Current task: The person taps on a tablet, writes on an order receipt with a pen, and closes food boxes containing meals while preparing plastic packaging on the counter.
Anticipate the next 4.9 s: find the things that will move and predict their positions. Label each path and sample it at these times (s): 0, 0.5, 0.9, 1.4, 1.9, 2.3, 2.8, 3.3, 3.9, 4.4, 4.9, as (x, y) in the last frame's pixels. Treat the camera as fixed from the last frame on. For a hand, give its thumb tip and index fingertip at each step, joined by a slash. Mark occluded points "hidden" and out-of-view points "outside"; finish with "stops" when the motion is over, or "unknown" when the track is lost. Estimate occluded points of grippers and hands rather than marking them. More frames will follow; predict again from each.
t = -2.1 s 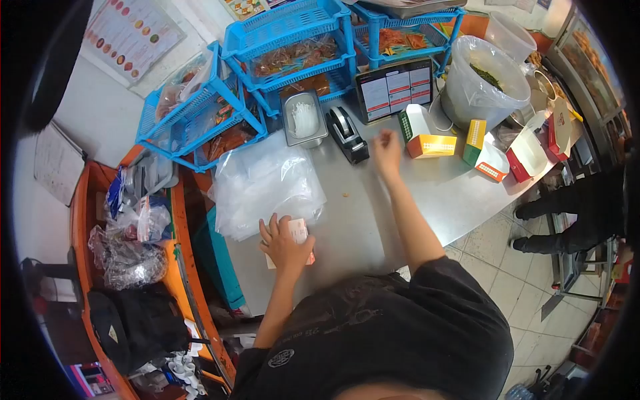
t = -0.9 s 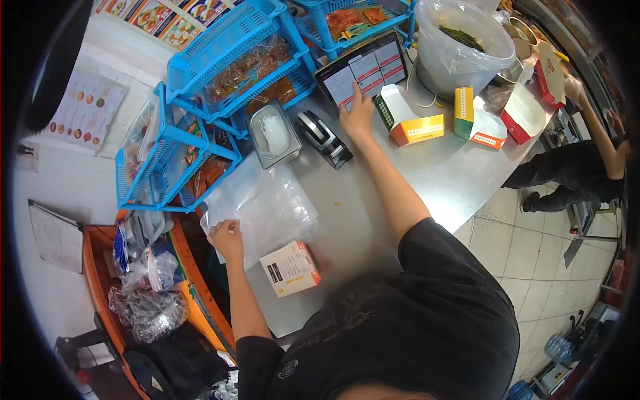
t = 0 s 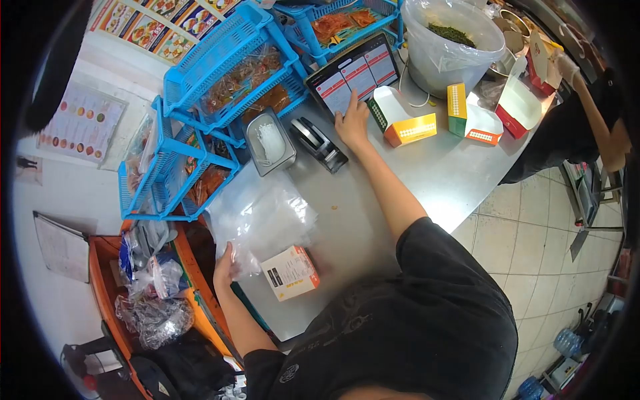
clear plastic bag: (262, 220) (256, 219) (272, 246) (278, 271) (280, 269) (297, 271) (285, 286) (277, 267) (277, 255) (293, 294) (299, 278)
left hand: (231, 244)/(236, 252) (219, 245)/(217, 240) (271, 294)/(269, 261) (276, 304)/(274, 282) (260, 270)/(262, 262) (263, 286)/(263, 275) (235, 291)/(243, 296) (237, 277)/(235, 296) (215, 278)/(220, 276) (214, 306)/(224, 305) (227, 294)/(238, 299)
right hand: (337, 113)/(358, 90) (357, 107)/(380, 93) (288, 261)/(252, 222) (293, 252)/(253, 227) (276, 242)/(267, 217) (287, 262)/(300, 256) (304, 265)/(314, 260) (310, 237)/(305, 242) (332, 214)/(333, 210) (350, 247)/(335, 248) (357, 232)/(348, 222)

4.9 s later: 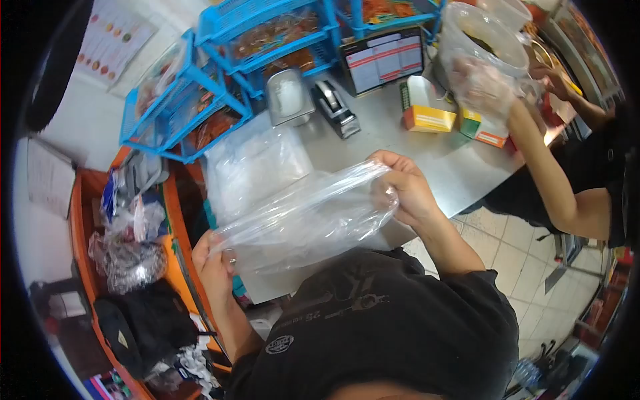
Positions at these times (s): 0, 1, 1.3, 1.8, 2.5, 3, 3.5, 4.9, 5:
clear plastic bag: (305, 220) (152, 316) (162, 298) (166, 308) (198, 322) (235, 290) (249, 289) (260, 289) (240, 301)
left hand: (219, 230)/(230, 238) (197, 255)/(229, 255) (219, 258)/(239, 256) (152, 282)/(170, 300) (239, 280)/(229, 255) (247, 262)/(247, 256) (265, 283)/(254, 273) (284, 283)/(284, 266) (259, 289)/(271, 279)
right hand: (376, 181)/(370, 168) (224, 274)/(217, 263) (234, 247)/(231, 241) (308, 164)/(306, 165) (237, 253)/(252, 258) (270, 250)/(259, 232) (312, 274)/(310, 259) (310, 284)/(304, 270) (305, 238)/(306, 239)

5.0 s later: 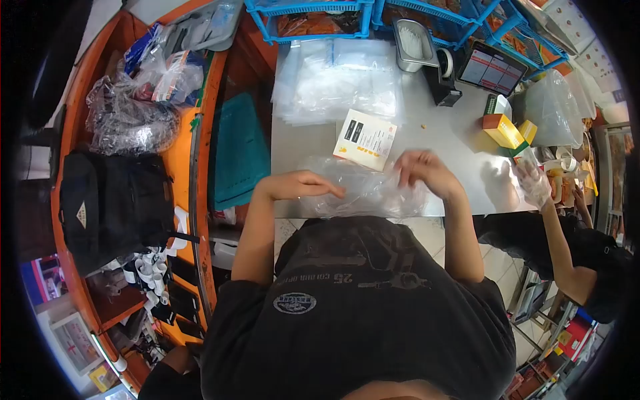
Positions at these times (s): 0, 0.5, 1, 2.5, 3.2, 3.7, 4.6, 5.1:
white and orange closed food box: (365, 140) (364, 137) (378, 144) (353, 155) (404, 159) (415, 149) (302, 145) (319, 152)
clear plastic bag: (362, 190) (362, 198) (362, 198) (362, 163) (382, 155) (383, 151) (324, 153) (319, 159)
left hand: (328, 195)/(337, 191) (348, 137)/(346, 138) (360, 149)/(344, 141) (372, 167)/(360, 156) (251, 166)/(248, 167) (261, 159)/(266, 160) (264, 150)/(274, 142) (319, 190)/(316, 138)
right hand: (404, 162)/(394, 165) (376, 123)/(378, 122) (401, 135)/(396, 138) (386, 156)/(401, 139) (457, 149)/(463, 137) (450, 134)/(453, 113) (442, 161)/(458, 138) (335, 178)/(322, 147)

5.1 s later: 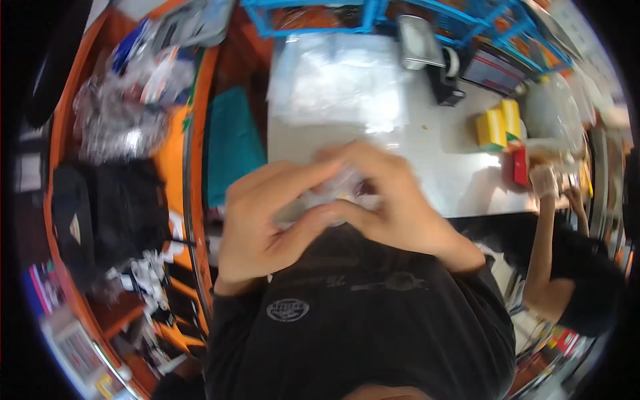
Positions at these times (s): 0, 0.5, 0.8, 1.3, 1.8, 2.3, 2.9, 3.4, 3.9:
white and orange closed food box: (340, 190) (399, 192) (421, 190) (388, 127) (407, 161) (374, 172) stops
clear plastic bag: (335, 190) (387, 194) (383, 221) (360, 134) (379, 167) (360, 173) stops
left hand: (333, 219)/(330, 164) (377, 201)/(394, 167) (390, 209)/(405, 191) (331, 53)/(323, 93) (385, 127)/(385, 122) (366, 180)/(363, 173) (364, 177)/(361, 171) (365, 177)/(361, 172) (364, 185)/(359, 181)
right hand: (347, 202)/(334, 170) (266, 225)/(262, 221) (304, 155)/(316, 153) (389, 198)/(416, 131) (409, 160)/(399, 133) (477, 71)/(487, 80) (464, 63)/(480, 74) (463, 69)/(477, 78) unknown

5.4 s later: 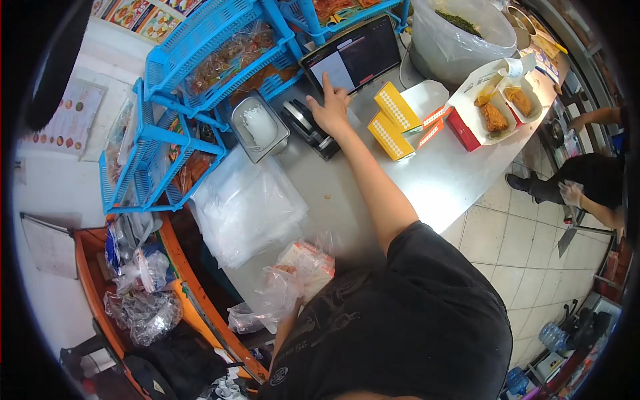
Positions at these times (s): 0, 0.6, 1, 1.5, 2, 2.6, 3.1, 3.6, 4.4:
white and orange closed food box: (307, 269) (317, 253) (326, 267) (322, 272) (316, 270) (306, 278) (297, 271) hidden hidden
clear plastic bag: (290, 282) (284, 277) (298, 254) (303, 257) (300, 272) (311, 287) (323, 284) (321, 270) (273, 277)
small white zip tie: hidden hidden hidden hidden (255, 115) (285, 248) (299, 268) hidden hidden
left hand: (302, 289)/(299, 286) (302, 267)/(298, 263) (308, 269)/(304, 263) (313, 284)/(304, 275) (307, 283)/(302, 277) (301, 284)/(291, 277) (312, 291)/(301, 281) (310, 281)/(302, 276) (300, 285)/(294, 272)
right hand: (308, 101)/(328, 76) (296, 288)/(277, 280) (292, 264)/(280, 253) (258, 136)/(259, 134) (258, 117)/(263, 111) (297, 253)/(296, 248) (306, 271)/(302, 265) (322, 254)/(317, 247) (321, 296)/(306, 295)

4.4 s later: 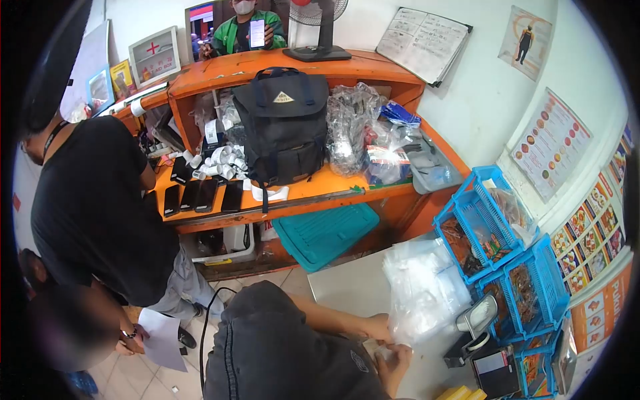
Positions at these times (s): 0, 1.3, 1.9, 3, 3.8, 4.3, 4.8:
white and orange closed food box: hidden (333, 252) (331, 236) (366, 267) (370, 282) (375, 306) (370, 305)
clear plastic bag: (405, 325) (338, 220) (336, 208) (368, 237) (367, 252) (364, 310) (379, 290)
left hand: (392, 343)/(399, 338) (341, 241)/(346, 238) (342, 226)/(346, 222) (373, 257)/(377, 255) (370, 272)/(371, 272) (368, 296)/(372, 297) (358, 284)/(378, 263)
right hand: (380, 358)/(389, 350) (338, 248)/(340, 246) (344, 226)/(344, 227) (370, 267)/(369, 268) (373, 279)/(377, 278) (368, 319)/(370, 315) (401, 329)/(395, 330)

